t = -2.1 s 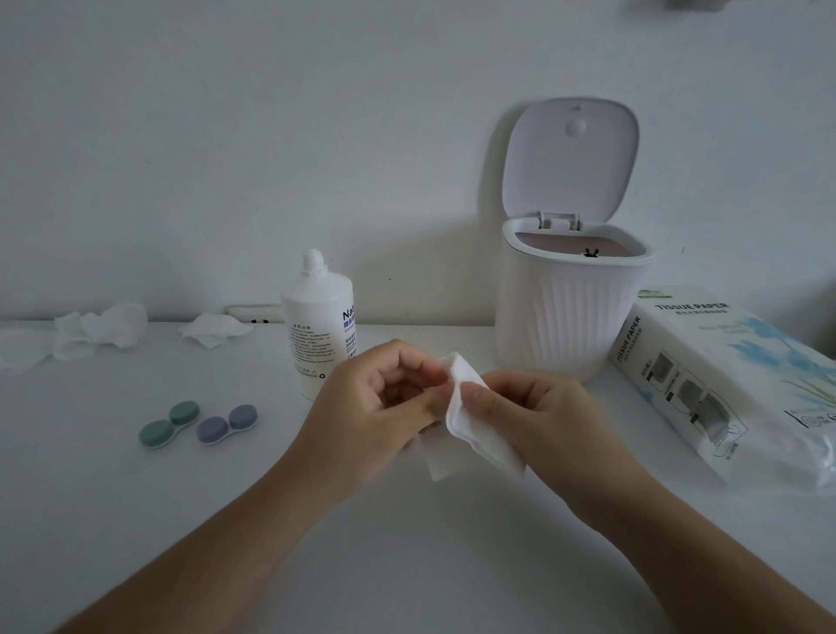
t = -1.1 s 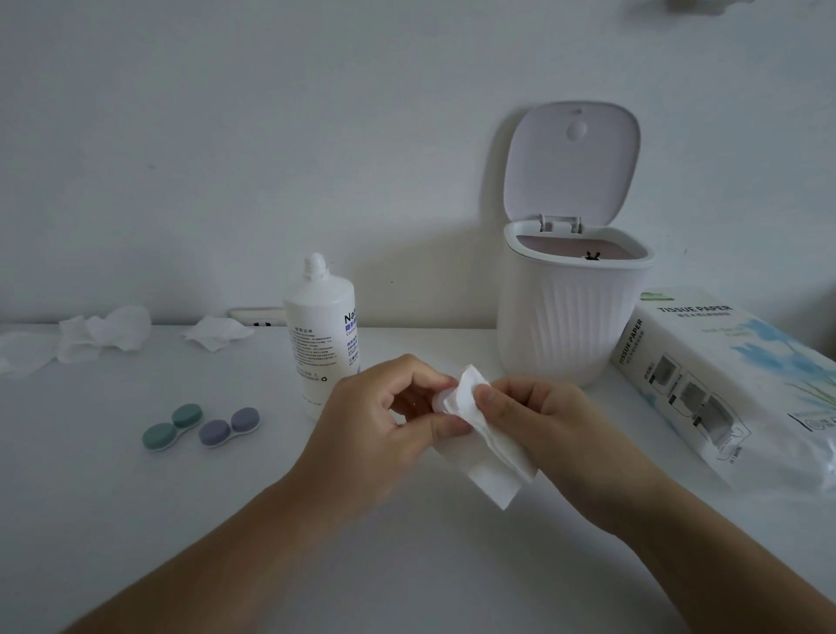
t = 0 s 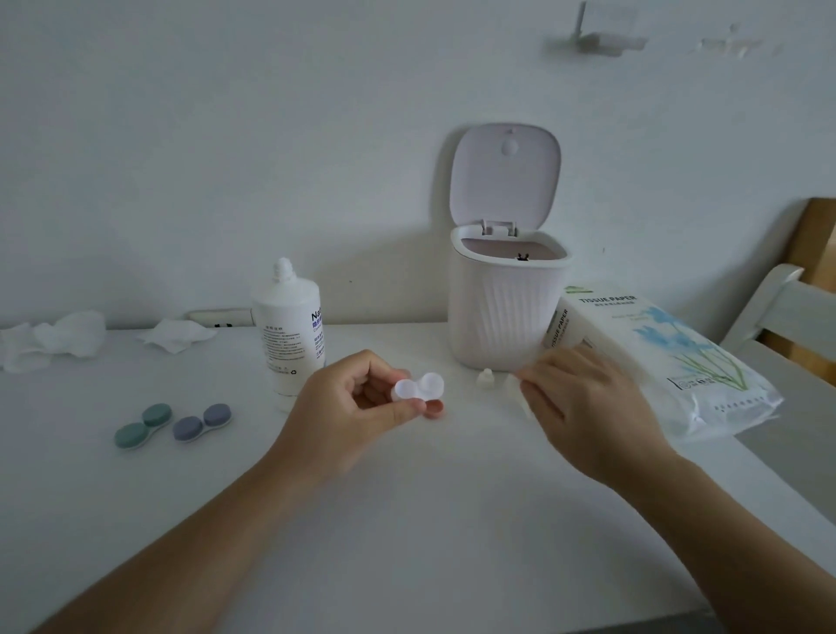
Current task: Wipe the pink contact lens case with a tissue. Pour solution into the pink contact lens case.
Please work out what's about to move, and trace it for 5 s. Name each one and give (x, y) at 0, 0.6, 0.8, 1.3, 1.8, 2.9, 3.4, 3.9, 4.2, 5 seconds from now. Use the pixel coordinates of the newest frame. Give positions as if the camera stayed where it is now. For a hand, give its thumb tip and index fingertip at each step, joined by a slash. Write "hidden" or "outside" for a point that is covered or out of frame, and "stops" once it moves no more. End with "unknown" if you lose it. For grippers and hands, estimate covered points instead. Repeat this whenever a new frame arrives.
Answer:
white tissue: (519, 395) (537, 460) stops
translucent contact lens case base: (418, 388) (422, 385) (418, 386) (436, 387) (437, 387) (442, 377) (435, 389) (434, 394) (432, 399) (431, 404)
white lens solution bottle: (290, 333) (290, 333) (290, 333) (290, 333) (297, 336) (339, 357) (340, 366) stops
left hand: (420, 407)/(402, 395) (423, 397)/(406, 385) (418, 397)/(407, 383) (374, 343)/(363, 335) (310, 342)/(263, 279) (339, 397)/(350, 322) (326, 396)/(346, 324) (329, 396)/(341, 334) (327, 389)/(341, 332) (323, 384)/(344, 331)
right hand: (532, 379)/(524, 382) (458, 397)/(440, 362) (433, 393)/(423, 374) (445, 401)/(441, 390) (442, 398)/(441, 389) (452, 388)/(441, 372) (445, 402)/(436, 382) (441, 405)/(435, 386) (441, 411)/(434, 391) (440, 412)/(433, 393)

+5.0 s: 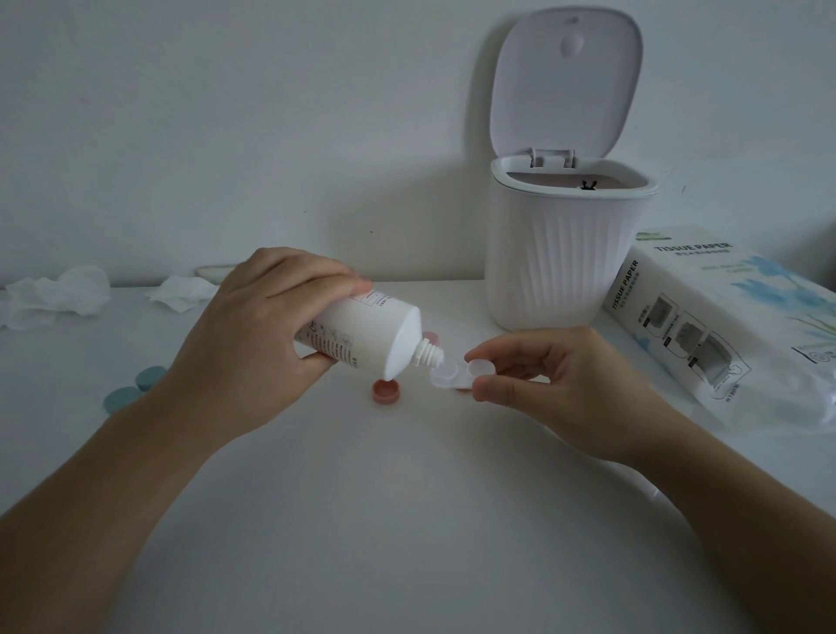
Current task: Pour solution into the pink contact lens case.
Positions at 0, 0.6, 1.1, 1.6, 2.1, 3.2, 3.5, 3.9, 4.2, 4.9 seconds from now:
white lens solution bottle: (353, 328) (353, 327) (353, 329) (351, 326) (351, 325) (352, 327) (351, 326) (355, 327) (353, 323) (338, 304)
left hand: (334, 347)/(356, 284) (332, 343)/(357, 282) (334, 350)/(356, 287) (333, 350)/(355, 284) (337, 351)/(352, 282) (338, 361)/(353, 291) (336, 354)/(352, 289) (338, 353)/(354, 289) (338, 355)/(351, 284) (353, 355)/(340, 269)
right hand: (474, 385)/(466, 361) (474, 386)/(466, 363) (473, 387)/(466, 361) (475, 384)/(466, 359) (477, 379)/(468, 357) (477, 379)/(465, 355) (477, 379)/(468, 357) (476, 380)/(468, 359) (479, 377)/(468, 355) (475, 398)/(465, 379)

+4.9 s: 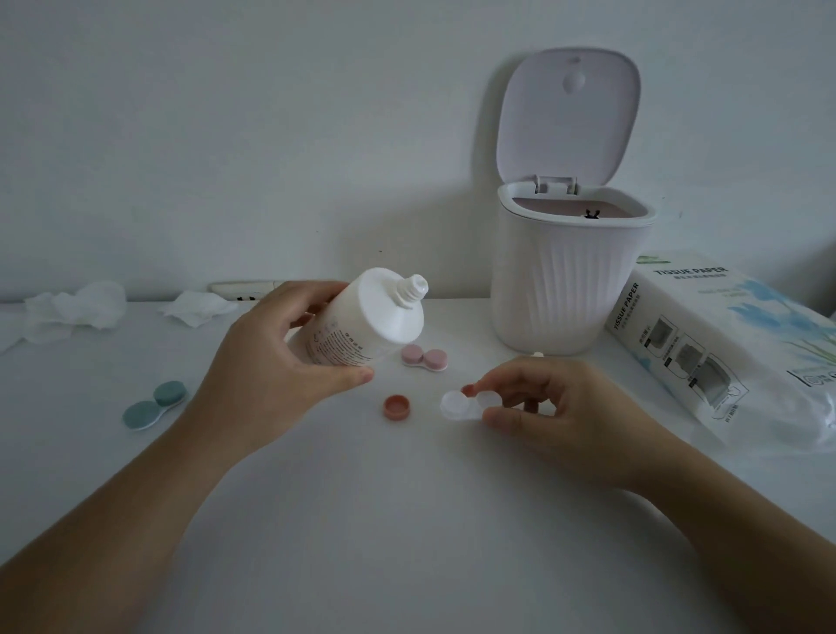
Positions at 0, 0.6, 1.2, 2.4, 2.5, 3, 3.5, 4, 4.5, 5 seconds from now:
translucent contact lens case base: (470, 405) (465, 433) (452, 445) (475, 393) (474, 392) (476, 388) (474, 391) stops
white lens solution bottle: (355, 324) (355, 326) (357, 324) (361, 327) (359, 326) (359, 345) (365, 351) stops
left hand: (368, 373)/(358, 291) (369, 377)/(355, 296) (367, 377)/(355, 295) (372, 378)/(362, 296) (373, 379)/(360, 292) (358, 389)/(362, 310) (358, 382)/(368, 312) (351, 372)/(366, 310) stops
right hand: (485, 416)/(475, 397) (476, 452)/(475, 429) (467, 473)/(466, 454) (478, 407)/(495, 396) (477, 406)/(491, 393) (485, 403)/(480, 386) (482, 406)/(478, 384) stops

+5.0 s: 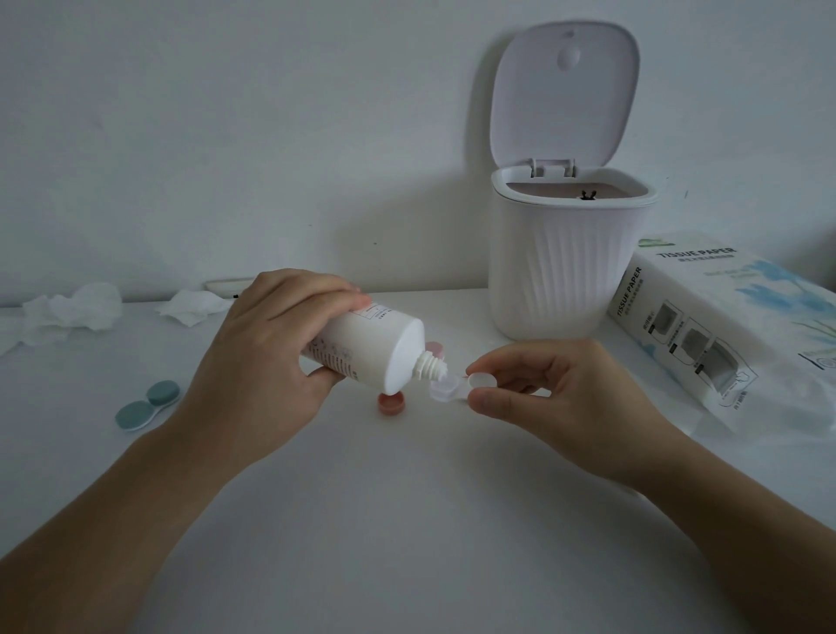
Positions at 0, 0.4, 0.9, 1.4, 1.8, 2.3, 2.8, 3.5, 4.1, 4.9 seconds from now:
white lens solution bottle: (357, 341) (358, 342) (356, 345) (356, 345) (357, 340) (350, 334) (359, 342) (359, 341) (329, 303) (344, 324)
left hand: (343, 365)/(357, 301) (345, 367)/(357, 302) (342, 371)/(358, 307) (341, 372)/(357, 309) (345, 376)/(354, 302) (346, 381)/(349, 298) (346, 373)/(358, 307) (348, 371)/(357, 303) (357, 356)/(325, 277) (360, 371)/(349, 289)
right hand: (470, 398)/(466, 379) (471, 394)/(467, 375) (467, 399)/(464, 380) (469, 398)/(466, 379) (475, 391)/(470, 371) (477, 386)/(472, 371) (471, 393)/(466, 374) (472, 390)/(470, 370) (480, 380)/(470, 361) (480, 381)/(467, 365)

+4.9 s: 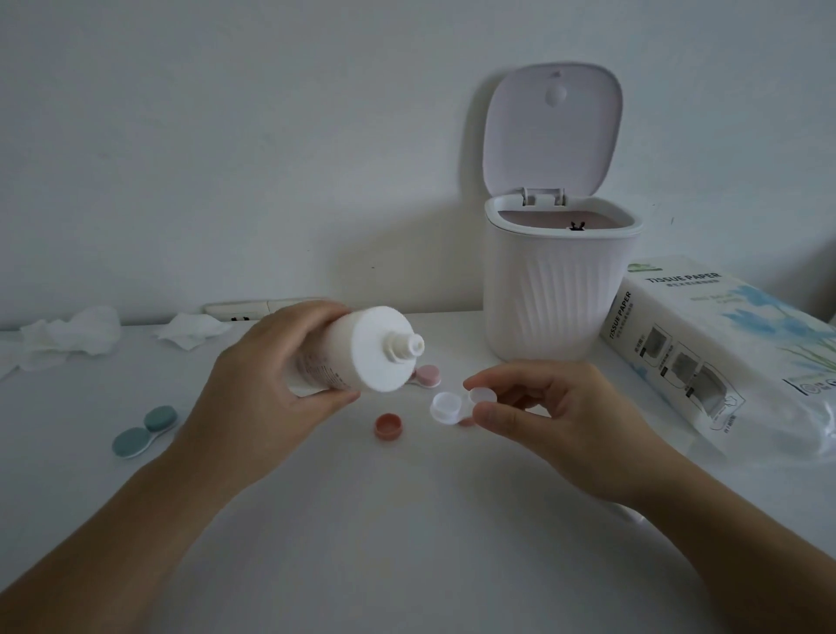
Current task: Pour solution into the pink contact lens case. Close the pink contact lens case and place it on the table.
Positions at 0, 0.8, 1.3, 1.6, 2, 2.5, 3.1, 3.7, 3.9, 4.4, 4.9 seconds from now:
translucent contact lens case base: (462, 404) (461, 409) (461, 412) (461, 410) (464, 403) (463, 404) (467, 396) (447, 419) (442, 422) (433, 433) (429, 426)
white lens solution bottle: (342, 352) (353, 355) (356, 359) (355, 358) (347, 346) (325, 333) (308, 318) stops
coral pink lens case cap: (466, 420) (466, 420) (466, 420) (466, 420) (466, 420) (466, 420) (466, 420) (466, 420) (466, 420) (466, 420) (472, 384)
left hand: (357, 397)/(347, 317) (341, 378)/(355, 320) (331, 377)/(360, 326) (334, 380)/(357, 323) (353, 393)/(348, 314) (349, 362)/(316, 303) (322, 331)/(249, 257) (446, 447)/(440, 411) (439, 442)/(436, 419) (429, 447)/(430, 412) (431, 438)/(424, 411)
right hand: (476, 408)/(463, 392) (474, 415)/(464, 394) (471, 417)/(462, 396) (471, 416)/(462, 396) (475, 409)/(468, 394) (477, 411)/(464, 393) (487, 405)/(468, 385) (461, 429)/(449, 400) (458, 423)/(447, 399) (447, 411)/(459, 382) (470, 385)/(452, 378)

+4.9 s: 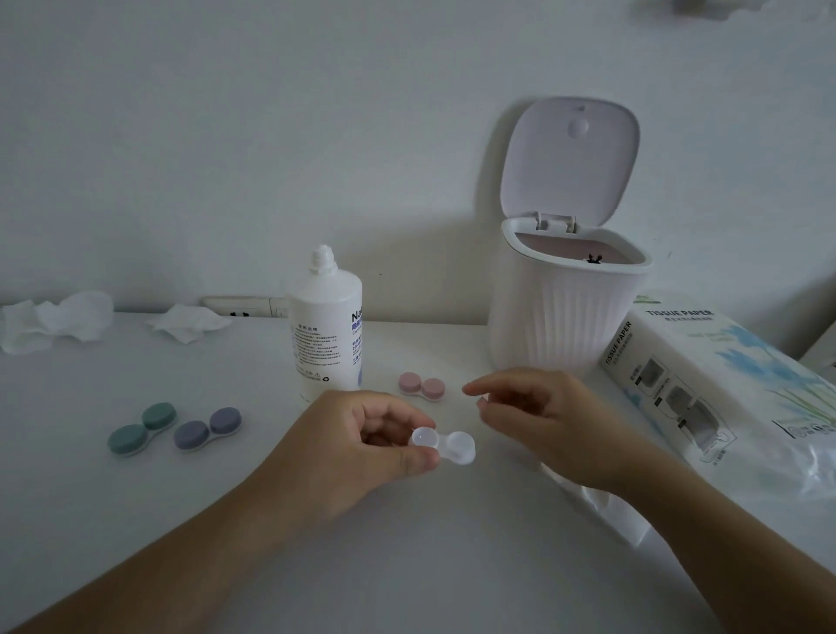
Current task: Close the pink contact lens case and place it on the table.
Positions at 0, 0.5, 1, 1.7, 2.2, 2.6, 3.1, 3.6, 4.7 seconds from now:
coral pink lens case cap: (483, 404) (464, 429) (473, 447) (465, 434) (467, 437) (468, 438) (468, 442) (465, 440) (473, 438)
left hand: (445, 457)/(437, 429) (445, 451)/(436, 417) (449, 459)/(450, 426) (457, 450)/(442, 420) (444, 452)/(441, 420) (445, 453)/(442, 425) (456, 454)/(443, 424) (452, 458)/(440, 429) (433, 407)/(424, 394)
right hand: (480, 404)/(462, 395) (464, 445)/(452, 406) (453, 484)/(451, 427) (471, 447)/(448, 409) (469, 448)/(450, 411) (465, 449)/(449, 418) (458, 467)/(460, 430) (459, 453)/(451, 438) (469, 449)/(463, 440)

